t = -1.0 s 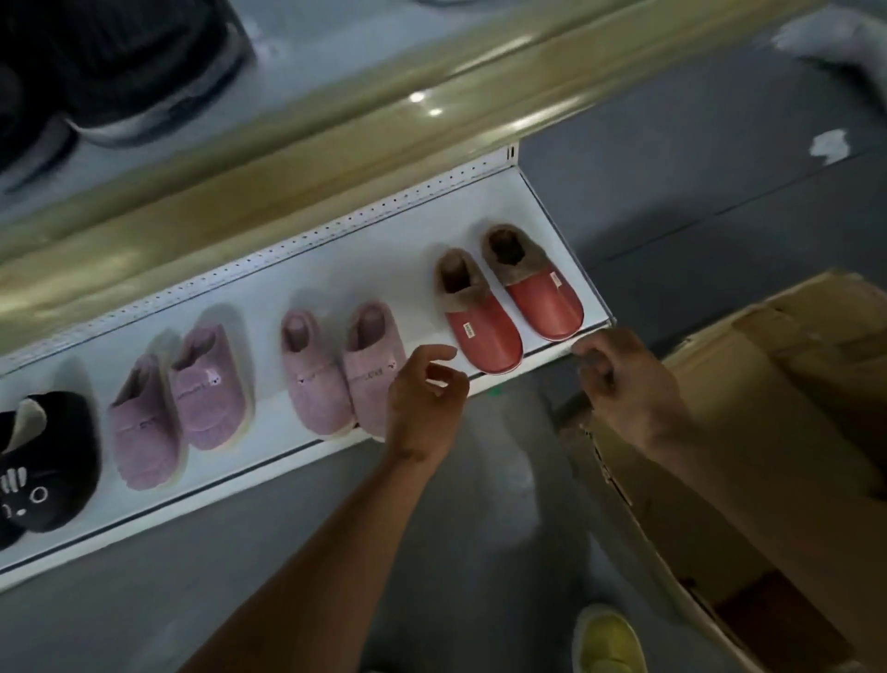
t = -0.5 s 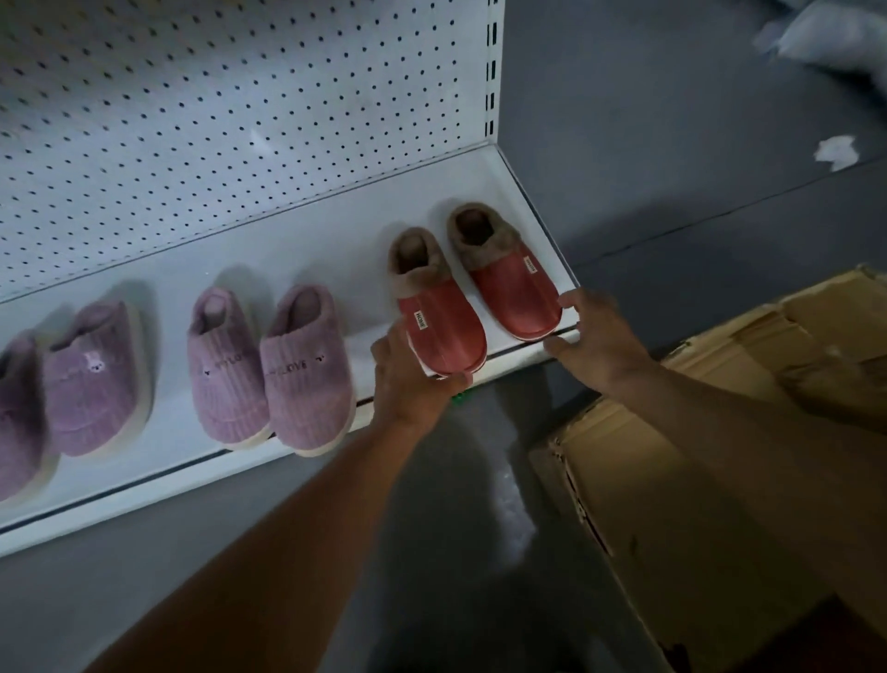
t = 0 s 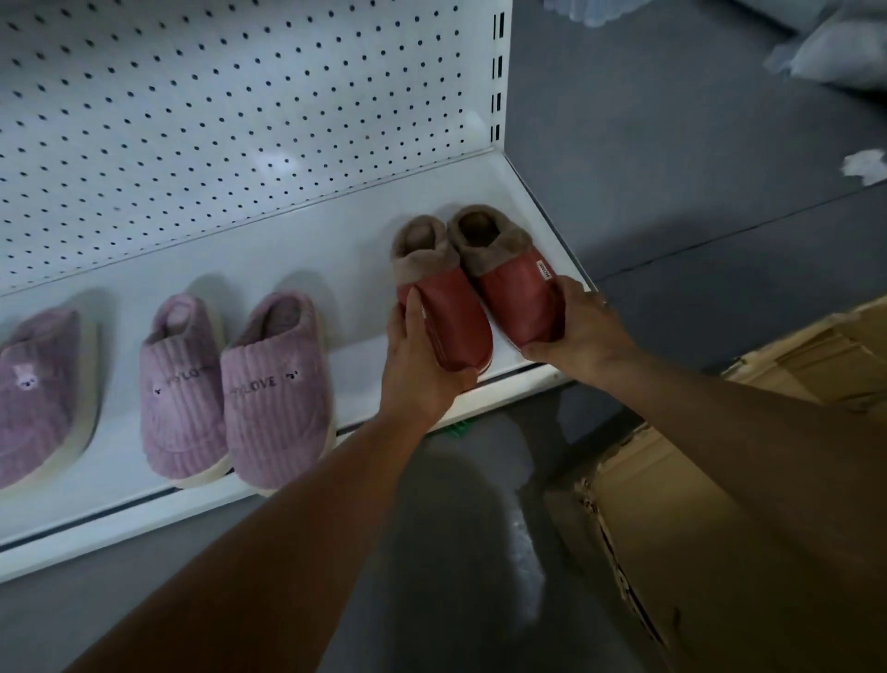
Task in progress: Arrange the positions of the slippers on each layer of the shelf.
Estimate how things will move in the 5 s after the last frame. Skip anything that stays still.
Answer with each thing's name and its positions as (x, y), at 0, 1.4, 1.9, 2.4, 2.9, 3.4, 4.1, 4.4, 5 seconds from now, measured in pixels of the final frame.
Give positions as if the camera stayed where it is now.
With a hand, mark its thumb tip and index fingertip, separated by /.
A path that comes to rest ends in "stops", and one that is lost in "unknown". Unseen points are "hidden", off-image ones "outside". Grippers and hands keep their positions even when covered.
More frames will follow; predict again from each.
red fur-lined slipper: (442, 296) (446, 277) stops
pink ribbed slipper: (183, 390) (181, 375) (201, 379) (210, 370) (210, 369) (207, 369) (204, 380) stops
pink ribbed slipper: (276, 391) (276, 391) (267, 389) (268, 360) (268, 347) (267, 350) (268, 360) stops
pink ribbed slipper: (42, 395) (42, 395) (42, 395) (42, 395) (42, 395) (42, 395) (42, 395) (42, 395) (18, 406)
left hand: (484, 370)/(410, 286) (206, 459)/(171, 407) (220, 453)/(164, 387) (225, 442)/(175, 383) (214, 444)/(179, 390) (208, 448)/(179, 387) outside outside outside
right hand: (512, 355)/(550, 280) (311, 479)/(330, 388) (242, 498)/(289, 387) (267, 424)/(294, 338) (266, 401)/(294, 333) (294, 413)/(307, 372) (7, 491)/(19, 434) outside/(3, 464) outside/(6, 403)

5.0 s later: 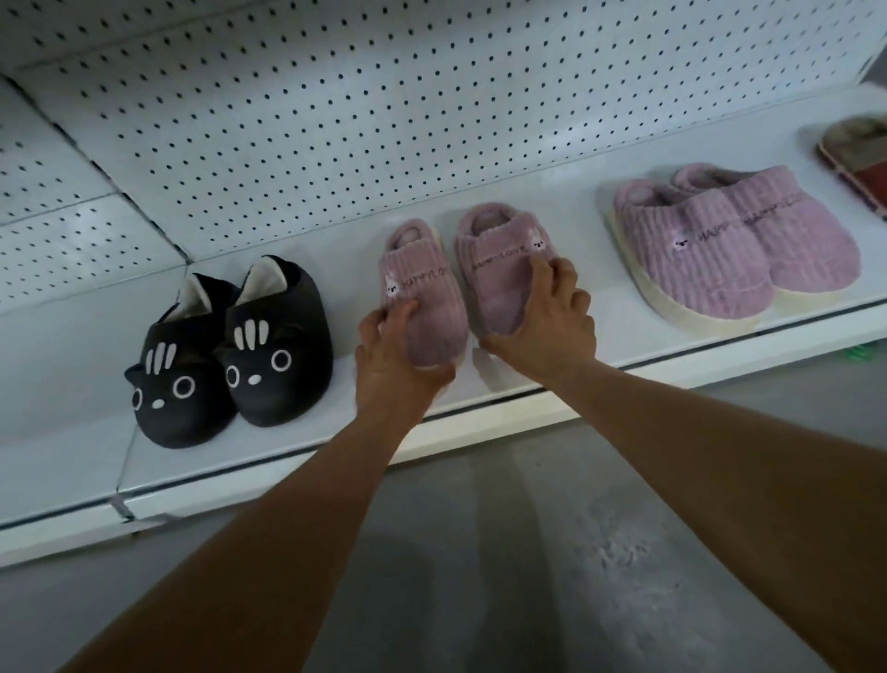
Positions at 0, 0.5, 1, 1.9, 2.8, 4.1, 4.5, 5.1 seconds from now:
pink ribbed slipper: (424, 294) (420, 294) (419, 294) (413, 302) (413, 302) (412, 313) (415, 310) (441, 318)
pink ribbed slipper: (504, 272) (492, 279) (493, 275) (491, 289) (491, 289) (488, 296) (492, 297) (513, 297)
black cat-face slipper: (183, 364) (183, 364) (183, 364) (196, 357) (174, 369) (160, 389) stops
black cat-face slipper: (276, 341) (276, 341) (276, 341) (279, 337) (254, 347) (251, 357) stops
left hand: (455, 370)/(416, 300) (450, 370)/(421, 311) (444, 377)/(422, 318) (187, 426)/(132, 379) (163, 412)/(103, 380) (440, 365)/(389, 306) (450, 355)/(388, 307) (741, 331)/(725, 268)
right hand: (470, 336)/(532, 255) (466, 347)/(517, 270) (480, 331)/(518, 274) (246, 400)/(263, 309) (215, 419)/(250, 320) (479, 317)/(523, 255) (489, 362)/(528, 265) (782, 293)/(822, 217)

